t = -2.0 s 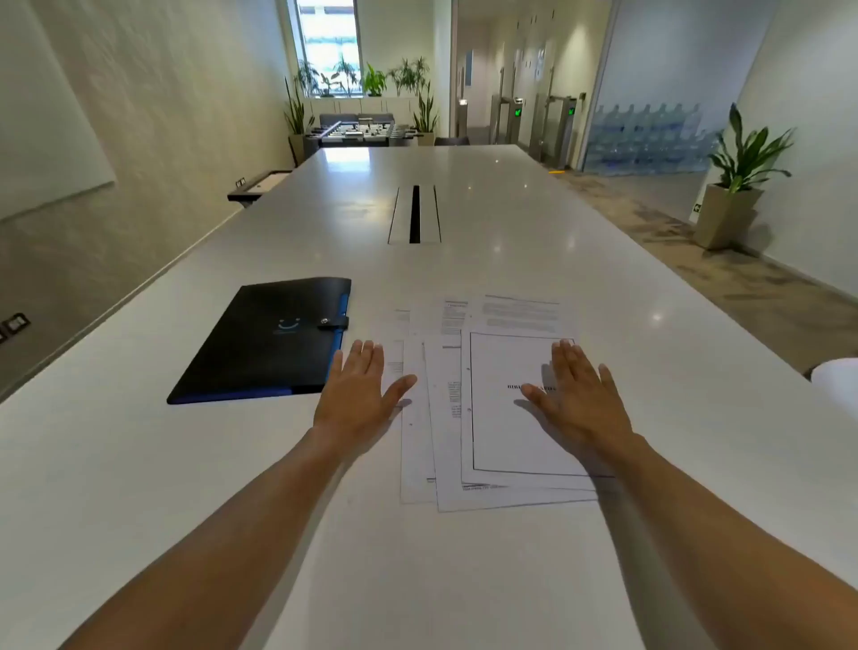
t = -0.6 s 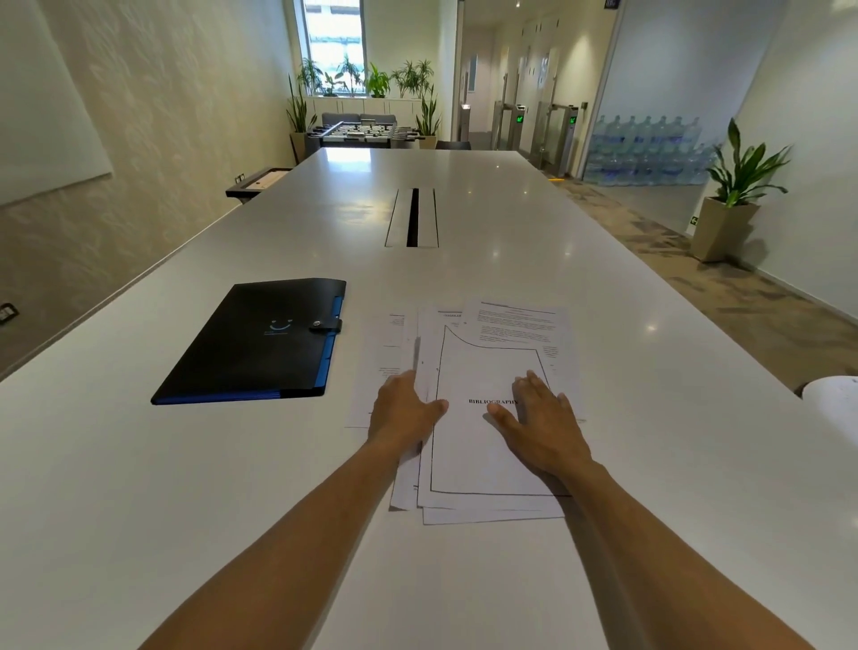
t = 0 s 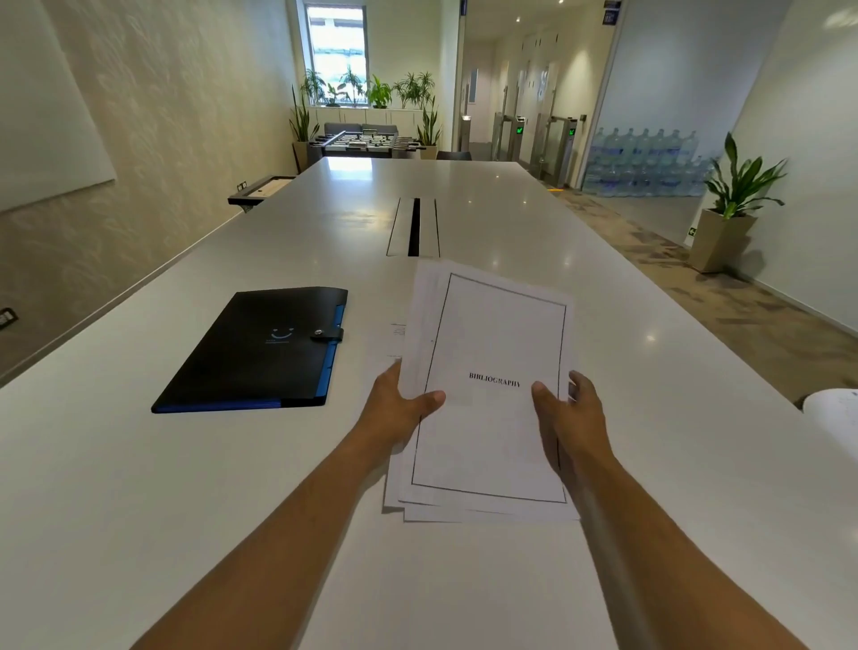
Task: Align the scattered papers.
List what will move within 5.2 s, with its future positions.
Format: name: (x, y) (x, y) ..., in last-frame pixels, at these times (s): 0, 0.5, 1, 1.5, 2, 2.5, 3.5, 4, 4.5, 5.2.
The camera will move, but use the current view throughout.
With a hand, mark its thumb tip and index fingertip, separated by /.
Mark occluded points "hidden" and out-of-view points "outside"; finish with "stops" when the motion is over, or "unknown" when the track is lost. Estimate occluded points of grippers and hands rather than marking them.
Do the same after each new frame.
stack of white papers: (488, 386) (489, 319) (479, 353) (515, 385) (499, 397) (481, 412) (457, 405) (453, 396) (459, 328) (457, 323)
left hand: (444, 395)/(432, 363) (424, 327)/(408, 301) (425, 344)/(402, 322) (395, 385)/(357, 367) (398, 377)/(366, 369) (391, 377)/(363, 369) (400, 371)/(385, 378) (405, 396)/(375, 359) (401, 343)/(372, 302) (418, 302)/(391, 271)
right hand: (537, 387)/(565, 377) (544, 333)/(561, 302) (527, 371)/(538, 342) (578, 396)/(581, 383) (574, 404)/(566, 396) (543, 408)/(535, 398) (517, 403)/(516, 390) (516, 383)/(532, 379) (518, 314)/(518, 302) (505, 326)/(525, 285)

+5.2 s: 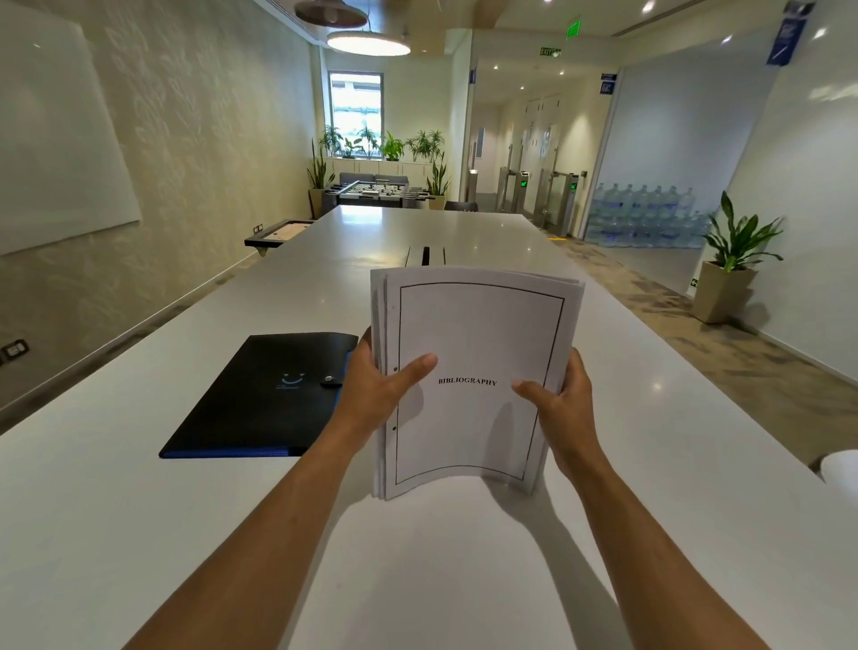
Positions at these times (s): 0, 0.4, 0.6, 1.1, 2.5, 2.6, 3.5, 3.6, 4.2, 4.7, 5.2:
stack of white papers: (469, 379) (469, 380) (469, 379) (466, 377) (472, 373) (467, 362) (470, 398) (466, 406) (461, 392) (458, 398) (478, 385)
left hand: (432, 359)/(406, 326) (419, 364)/(401, 345) (415, 372)/(403, 350) (414, 379)/(403, 357) (427, 383)/(416, 372) (428, 377)/(419, 370) (382, 369)/(327, 347) (387, 376)/(354, 349) (391, 383)/(371, 361) (392, 417)/(367, 396) (375, 375)/(370, 373)
right hand: (515, 383)/(535, 343) (515, 396)/(527, 361) (515, 406)/(521, 377) (513, 409)/(525, 381) (514, 435)/(528, 415) (514, 442)/(534, 425) (544, 422)/(555, 397) (545, 420)/(552, 398) (533, 406)/(539, 383) (524, 429)/(529, 411) (541, 421)/(554, 405)

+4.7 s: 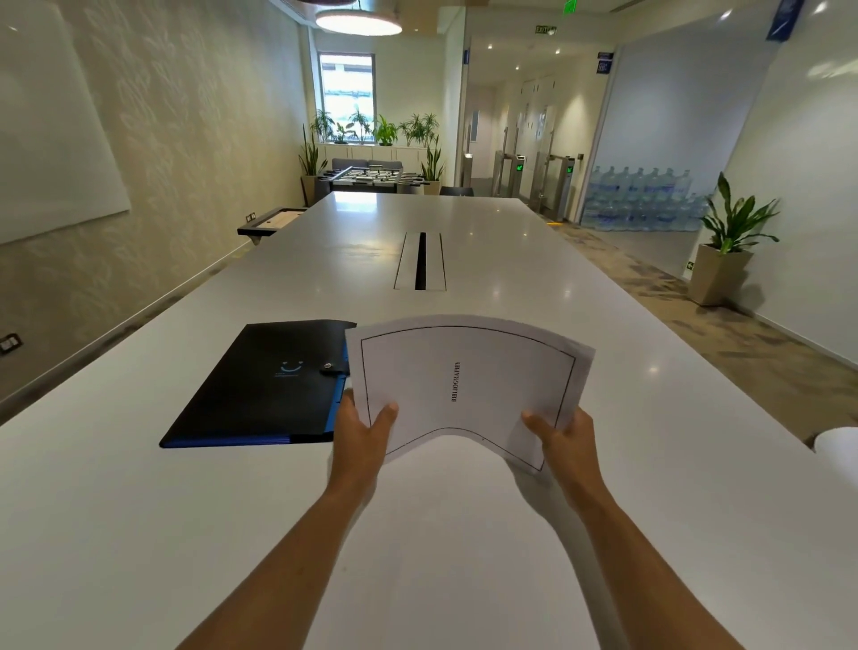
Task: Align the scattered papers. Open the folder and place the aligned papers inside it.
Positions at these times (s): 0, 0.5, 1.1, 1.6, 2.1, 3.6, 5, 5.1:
stack of white papers: (460, 382) (480, 368) (453, 351) (483, 354) (483, 366) (489, 438) stops
black and blue folder: (269, 381) (269, 381) (269, 381) (269, 381) (269, 381) (269, 381) (276, 414) (277, 422)
left hand: (393, 402)/(368, 382) (376, 360)/(371, 359) (410, 352)/(370, 351) (434, 334)/(423, 320) (433, 371)/(417, 351) (452, 434)/(424, 400) (347, 449)/(329, 473) (352, 461)/(336, 475)
right hand: (525, 411)/(531, 393) (542, 403)/(555, 388) (489, 424)/(505, 399) (537, 360)/(543, 337) (531, 401)/(533, 377) (546, 473)/(557, 444) (385, 428)/(388, 413) (375, 428)/(379, 413)

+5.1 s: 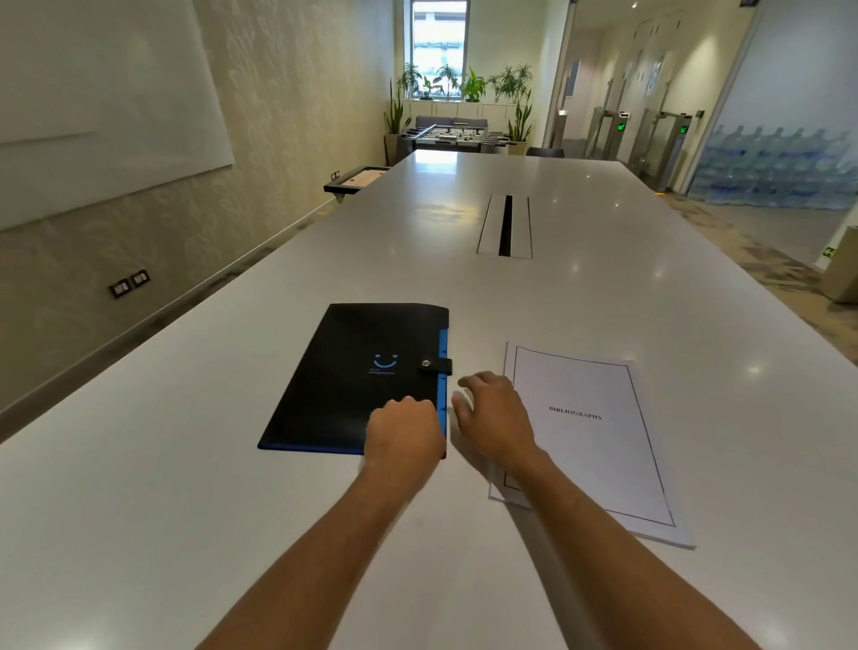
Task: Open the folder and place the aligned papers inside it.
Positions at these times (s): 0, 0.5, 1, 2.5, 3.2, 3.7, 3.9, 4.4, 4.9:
black and blue folder: (369, 374) (372, 385) (373, 384) (377, 358) (381, 358) (381, 354) (380, 353) (389, 356) (394, 370)
left hand: (430, 421)/(416, 433) (412, 391)/(410, 385) (411, 394)/(403, 370) (427, 376)/(432, 348) (435, 377)/(396, 304) (398, 362)/(382, 292) (386, 357)/(377, 298) (409, 348)/(410, 295) (446, 384)/(439, 391)
right hand: (457, 392)/(460, 377) (418, 376)/(436, 379) (420, 368)/(433, 365) (474, 351)/(476, 342) (477, 348)/(480, 339) (477, 346)/(480, 337) (479, 348)/(481, 338) (481, 352)/(495, 329) (581, 374)/(598, 362)

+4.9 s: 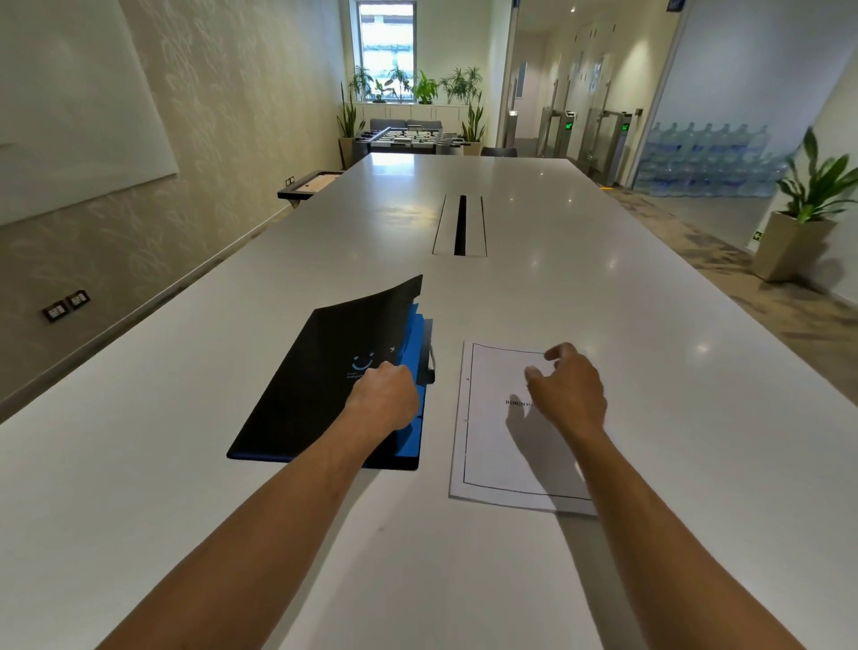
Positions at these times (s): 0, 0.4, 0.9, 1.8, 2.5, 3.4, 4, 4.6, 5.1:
stack of white papers: (523, 415) (523, 415) (533, 415) (529, 413) (531, 419) (551, 376) (497, 367) (499, 440) (501, 499)
black and blue folder: (342, 379) (353, 383) (353, 384) (352, 385) (353, 384) (355, 385) (374, 395) (408, 407) (434, 416)
left hand: (401, 388)/(395, 395) (467, 412)/(410, 407) (470, 425)/(408, 402) (465, 426)/(409, 406) (466, 425)/(408, 405) (401, 391)/(398, 392) (428, 388)/(430, 393) unknown
right hand: (531, 368)/(548, 355) (580, 397)/(609, 398) (570, 398)/(597, 424) (560, 395)/(601, 393) (595, 424)/(602, 421) (610, 393)/(611, 364) (546, 369)/(554, 343) unknown

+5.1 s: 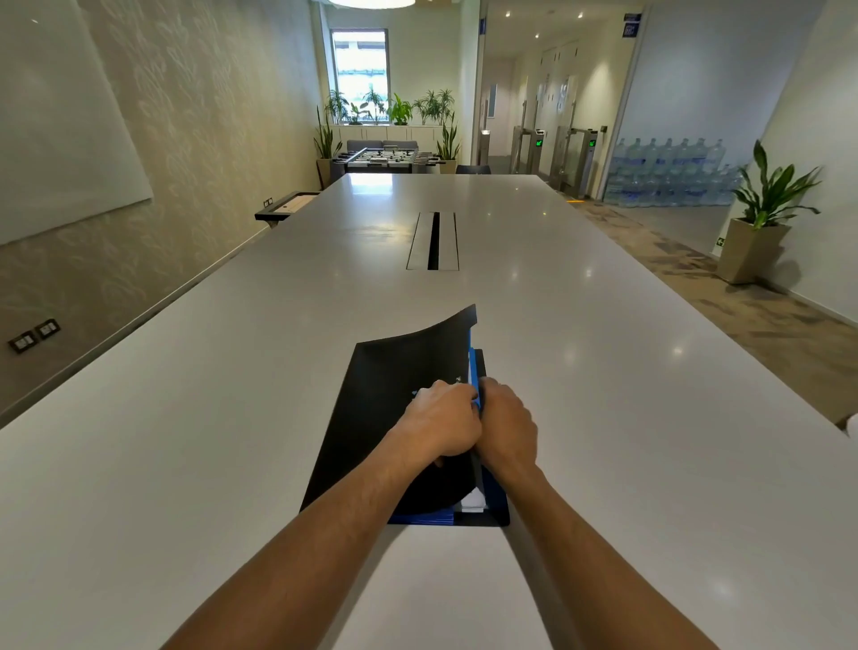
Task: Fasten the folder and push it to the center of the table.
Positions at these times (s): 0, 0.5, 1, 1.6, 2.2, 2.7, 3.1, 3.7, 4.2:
black and blue folder: (406, 423) (410, 428) (410, 429) (410, 428) (411, 427) (428, 417) (424, 370) (392, 322) (378, 303)
left hand: (476, 405)/(474, 393) (480, 433)/(467, 442) (466, 428)/(470, 404) (467, 428)/(470, 402) (400, 422)/(375, 395) (369, 390)/(350, 382) (370, 363)/(356, 347) (346, 336)/(342, 324) (338, 313)/(339, 309)
right hand: (465, 401)/(480, 385) (491, 408)/(499, 392) (473, 421)/(470, 408) (471, 422)/(469, 409) (463, 431)/(490, 421) (476, 410)/(501, 399) (473, 384)/(493, 353) (424, 332)/(442, 313) (407, 310)/(420, 301)

